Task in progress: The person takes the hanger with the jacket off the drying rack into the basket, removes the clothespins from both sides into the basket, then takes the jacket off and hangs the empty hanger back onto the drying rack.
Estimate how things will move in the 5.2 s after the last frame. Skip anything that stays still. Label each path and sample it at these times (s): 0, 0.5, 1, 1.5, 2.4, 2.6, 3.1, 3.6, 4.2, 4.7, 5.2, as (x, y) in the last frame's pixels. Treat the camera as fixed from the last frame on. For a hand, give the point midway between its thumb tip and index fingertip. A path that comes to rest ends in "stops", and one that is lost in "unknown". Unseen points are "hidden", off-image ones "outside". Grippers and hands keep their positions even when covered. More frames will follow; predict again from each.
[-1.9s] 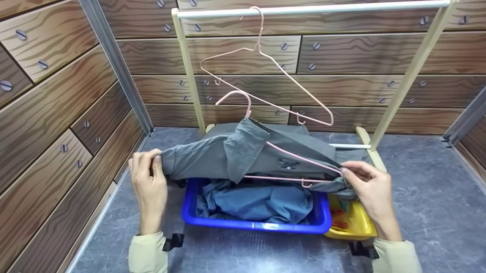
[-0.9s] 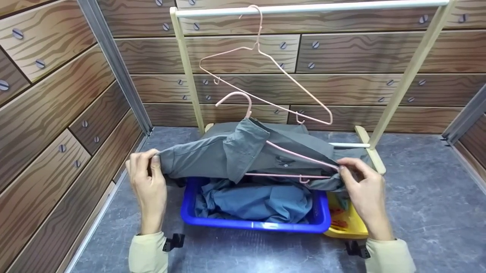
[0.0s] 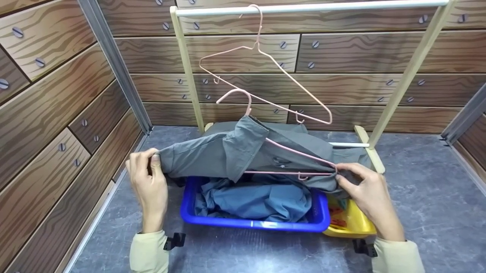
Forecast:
pink wire hanger: (248, 149) (248, 146) (249, 145) (249, 139) (270, 153) (277, 157) (286, 161) (302, 164) (312, 165) stops
gray jacket: (253, 152) (252, 151) (252, 151) (256, 153) (266, 160) (265, 162) (265, 162) (261, 164) stops
left hand: (169, 156) (169, 156) (170, 157) (172, 156) (192, 159) (198, 160) (204, 161) (218, 166) (218, 167) (223, 163) (239, 168)
right hand: (340, 173) (337, 174) (326, 178) (307, 184) (293, 186) (315, 171) (327, 168) (349, 166) (359, 166) stops

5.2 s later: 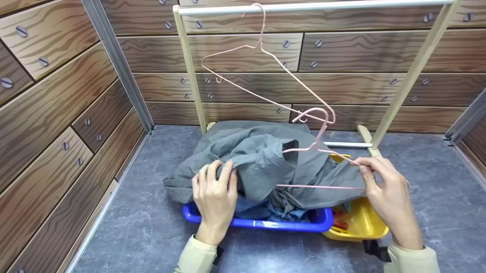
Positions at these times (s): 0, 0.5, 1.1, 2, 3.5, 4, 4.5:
left hand: (241, 168) (227, 164) (239, 167) (238, 170) (228, 167) (235, 171) (230, 167)

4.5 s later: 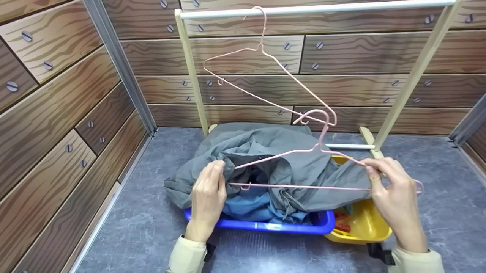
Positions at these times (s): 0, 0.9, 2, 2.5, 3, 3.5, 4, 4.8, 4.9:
pink wire hanger: (317, 166) (328, 163) (329, 155) (328, 155) (319, 157) (322, 155) stops
left hand: (232, 170) (229, 172) (263, 198) (263, 193) (253, 186) (242, 177) (233, 170) (216, 142) (216, 138)
right hand: (368, 168) (384, 167) (381, 164) (376, 164) (374, 166) (378, 164) (384, 164) (379, 164) (380, 165)

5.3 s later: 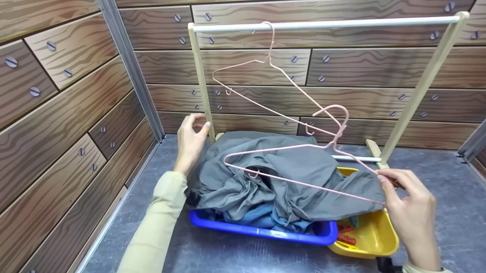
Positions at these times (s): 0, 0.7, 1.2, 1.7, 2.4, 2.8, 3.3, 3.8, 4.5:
pink wire hanger: (327, 165) (323, 167) (322, 168) (323, 167) (352, 168) (373, 170) (380, 149) (380, 120) (388, 83)
left hand: (216, 125) (212, 118) (214, 105) stops
right hand: (380, 177) (377, 178) (376, 179) (377, 178) (405, 183) (424, 186) (425, 166) (428, 135) (441, 92)

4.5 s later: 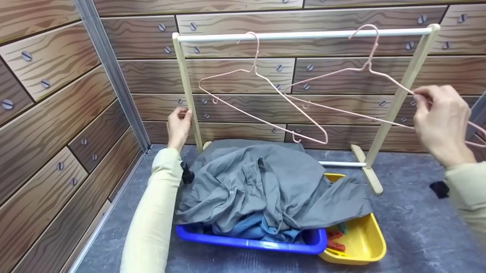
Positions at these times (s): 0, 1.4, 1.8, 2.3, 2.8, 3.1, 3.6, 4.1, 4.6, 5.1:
pink wire hanger: (369, 91) (337, 91) stops
left hand: (199, 116) (200, 118) (200, 121) (204, 146) (205, 192) (206, 200) (202, 201) (200, 198) (208, 189) (228, 197)
right hand: (418, 99) (379, 105) (368, 110) (342, 168) (316, 201) (313, 200) (312, 196) (323, 193) (323, 181) (301, 188)

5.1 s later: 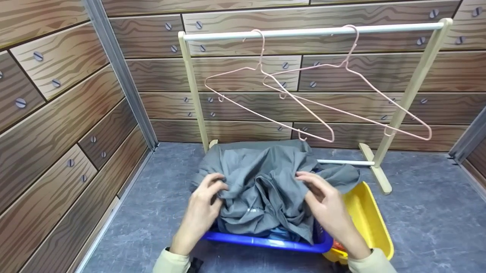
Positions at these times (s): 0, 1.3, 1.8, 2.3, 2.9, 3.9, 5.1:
left hand: (233, 195) (259, 219) (259, 211) (228, 186) (212, 184) (200, 181) (247, 194)
right hand: (307, 187) (283, 216) (289, 207) (321, 184) (321, 188) (331, 182) (319, 185)

